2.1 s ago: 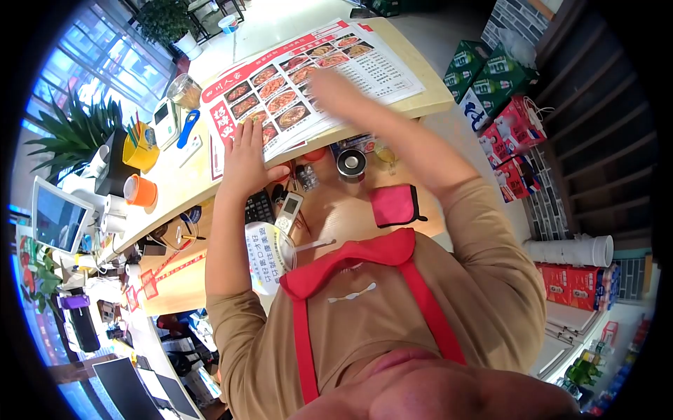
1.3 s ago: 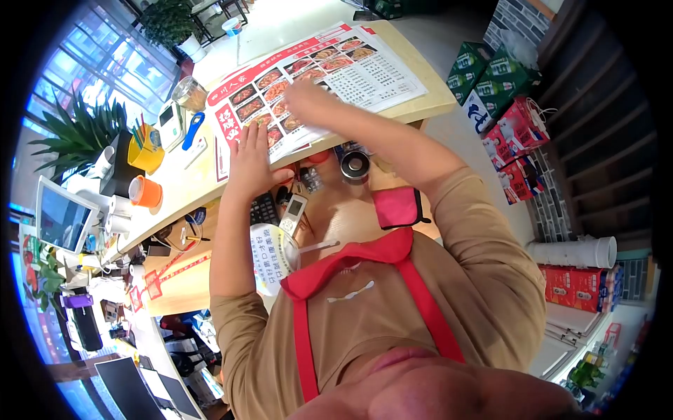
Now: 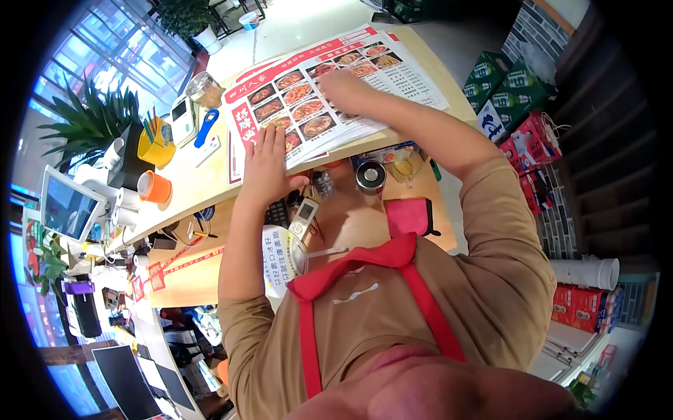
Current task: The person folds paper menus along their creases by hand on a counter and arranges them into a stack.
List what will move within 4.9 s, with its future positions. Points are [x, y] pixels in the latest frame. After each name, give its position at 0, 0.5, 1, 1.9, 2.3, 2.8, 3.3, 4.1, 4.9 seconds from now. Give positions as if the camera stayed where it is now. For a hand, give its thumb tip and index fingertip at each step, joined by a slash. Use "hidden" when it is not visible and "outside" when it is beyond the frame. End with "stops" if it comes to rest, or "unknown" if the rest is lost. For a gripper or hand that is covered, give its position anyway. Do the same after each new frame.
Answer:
double-sided picture menu sheet: [329, 90] [333, 92] [346, 95] [307, 34] [335, 101] [339, 113] [341, 103] [325, 103] [322, 101]
small white eraser: hidden hidden hidden [457, 120] [444, 129] [435, 88] hidden hidden hidden
left hand: [303, 179]/[280, 129] [303, 180]/[282, 129] [298, 168]/[296, 134] [235, 113]/[248, 98] [344, 165]/[354, 162] [392, 211]/[397, 201] [317, 176]/[311, 146] [321, 182]/[319, 139] [319, 183]/[318, 139]
right hand: [336, 86]/[335, 84] [392, 87]/[394, 87] [461, 86]/[464, 85] [459, 114]/[456, 115] [453, 122]/[444, 122] [435, 81]/[431, 81] [390, 59]/[394, 56] [305, 103]/[308, 98] [303, 105]/[306, 103]

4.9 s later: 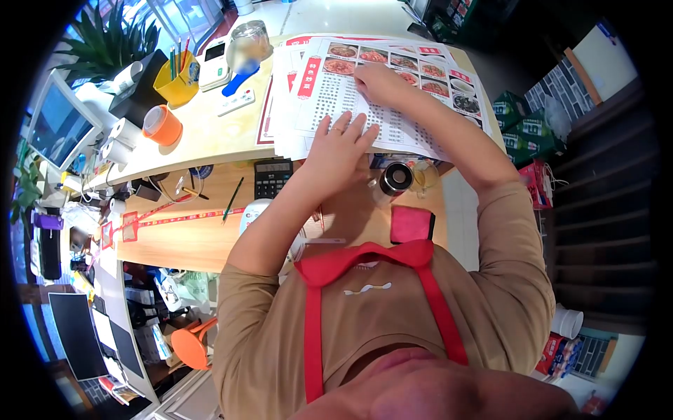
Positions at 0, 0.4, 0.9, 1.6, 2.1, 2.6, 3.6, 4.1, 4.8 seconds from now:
double-sided picture menu sheet: [385, 92] [386, 92] [386, 93] [386, 91] [386, 93] [385, 92] [388, 95] [395, 95] [411, 99]
right hand: [359, 89]/[363, 88] [357, 94]/[361, 92] [360, 92]/[363, 92] [356, 90]/[360, 88] [357, 96]/[358, 94] [371, 93]/[375, 92] [429, 80]/[432, 78] [453, 95]/[453, 96] [434, 134]/[432, 128]

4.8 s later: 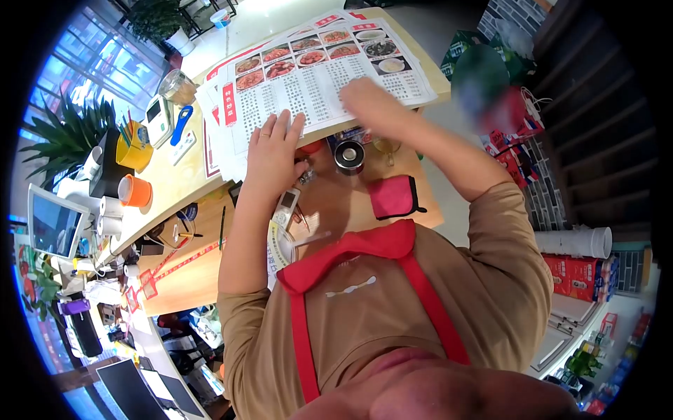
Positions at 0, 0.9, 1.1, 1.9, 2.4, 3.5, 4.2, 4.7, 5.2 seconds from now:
double-sided picture menu sheet: [318, 79] [300, 80] [302, 80] [294, 83] [292, 83] stops
left hand: [301, 163]/[302, 115] [335, 143]/[324, 95] [338, 144]/[329, 95] [331, 148]/[327, 95] stops
right hand: [358, 101]/[354, 96] [349, 90]/[345, 84] [343, 96]/[340, 91] [352, 93]/[354, 90] [358, 89]/[357, 87] [346, 85]/[345, 81] [355, 79]/[357, 76] [339, 78]/[342, 75] [333, 59]/[334, 56]

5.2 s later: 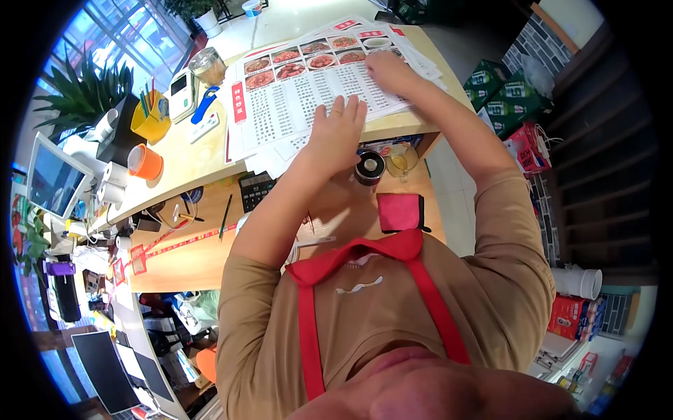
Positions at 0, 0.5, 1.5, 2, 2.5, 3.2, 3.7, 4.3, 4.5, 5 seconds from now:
right hand: [371, 69]/[372, 66] [368, 59]/[365, 55] [365, 62]/[367, 60] [366, 57]/[366, 55] [370, 65]/[369, 63] [375, 58]/[373, 54] [366, 64]/[364, 61] stops

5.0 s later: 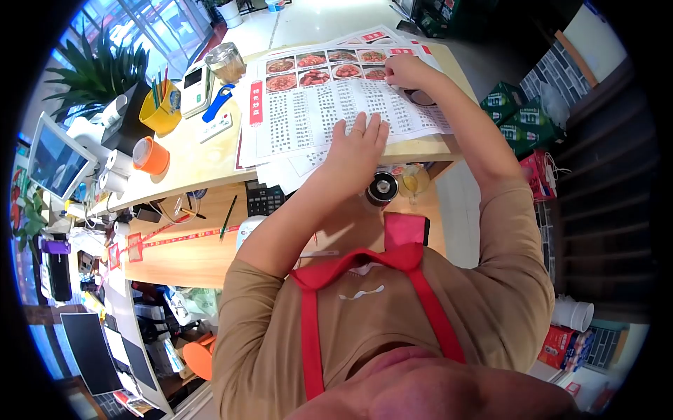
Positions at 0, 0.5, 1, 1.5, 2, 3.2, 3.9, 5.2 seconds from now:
right hand: [390, 75]/[390, 72] [389, 60]/[390, 58] [389, 67]/[389, 62] [389, 63]/[390, 59] [385, 59]/[385, 57] [387, 64]/[388, 58] [384, 59]/[386, 58] [400, 79]/[401, 76]

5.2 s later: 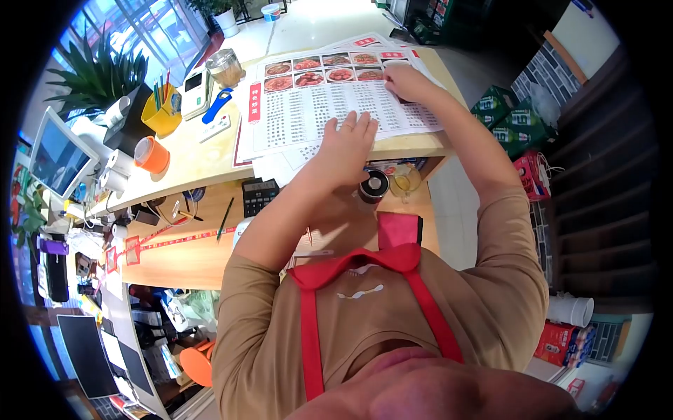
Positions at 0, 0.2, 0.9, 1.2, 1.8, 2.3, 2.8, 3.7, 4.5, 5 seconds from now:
double-sided picture menu sheet: [342, 93] [344, 96] [355, 104] [355, 104] [355, 104] [347, 103] [368, 109] [349, 39] [394, 150] [381, 152]
small white eraser: hidden hidden [333, 105] [348, 119] hidden hidden [463, 106] [474, 107] stops
left hand: [362, 171]/[373, 121] [370, 170]/[372, 116] [331, 113]/[321, 102] [230, 128]/[220, 125] [288, 140]/[291, 122] [292, 148]/[290, 126] [294, 158]/[310, 137] [278, 64]/[289, 64] [376, 177]/[389, 180] [326, 169]/[346, 172]
right hand: [388, 80]/[389, 78] [387, 83]/[387, 79] [336, 104]/[332, 104] [350, 121]/[352, 117] [312, 141]/[316, 134] [452, 110]/[456, 109] [462, 107]/[466, 105] [472, 108]/[475, 107] stops

